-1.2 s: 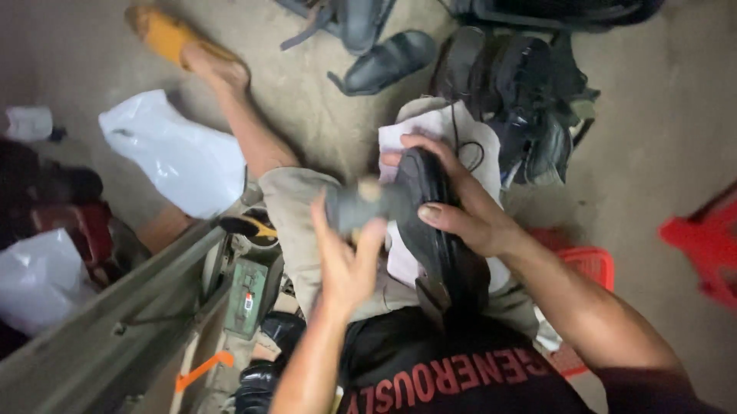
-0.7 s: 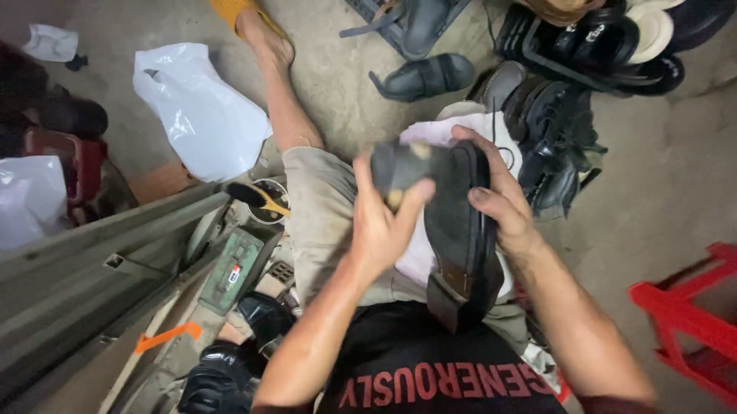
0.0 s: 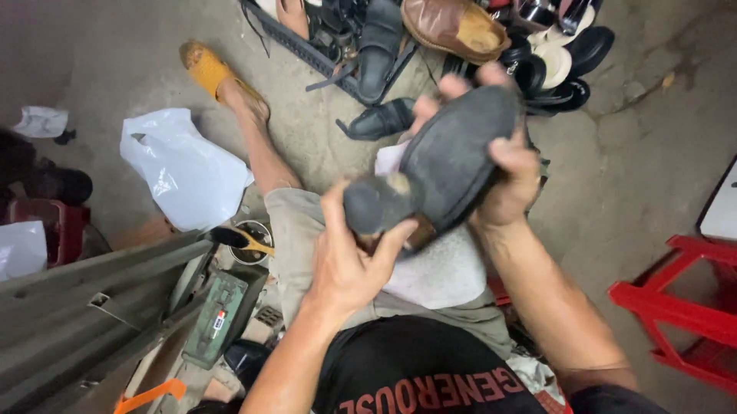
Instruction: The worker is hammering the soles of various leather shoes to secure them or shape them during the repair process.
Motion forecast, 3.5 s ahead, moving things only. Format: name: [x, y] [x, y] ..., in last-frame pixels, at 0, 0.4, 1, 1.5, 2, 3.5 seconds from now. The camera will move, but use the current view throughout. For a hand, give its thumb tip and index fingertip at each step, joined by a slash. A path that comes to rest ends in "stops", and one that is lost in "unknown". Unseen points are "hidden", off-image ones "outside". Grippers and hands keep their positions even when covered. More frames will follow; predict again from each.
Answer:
black leather shoe with red heel patch: [451, 167] [421, 160] [417, 153] [413, 158] [424, 177] [413, 155]
cobbler's hammer with wooden handle: [379, 207] [393, 179] [387, 175] [330, 179] [368, 163] [331, 164]
left hand: [414, 227]/[354, 180] [421, 188]/[373, 159] [361, 183]/[373, 195] [338, 186]/[352, 218] [357, 187]/[356, 201] [340, 191]/[359, 210]
right hand: [490, 146]/[487, 81] [471, 193]/[494, 177] [444, 178]/[454, 143] [444, 186]/[453, 150] [455, 199]/[458, 159] [440, 186]/[454, 150]

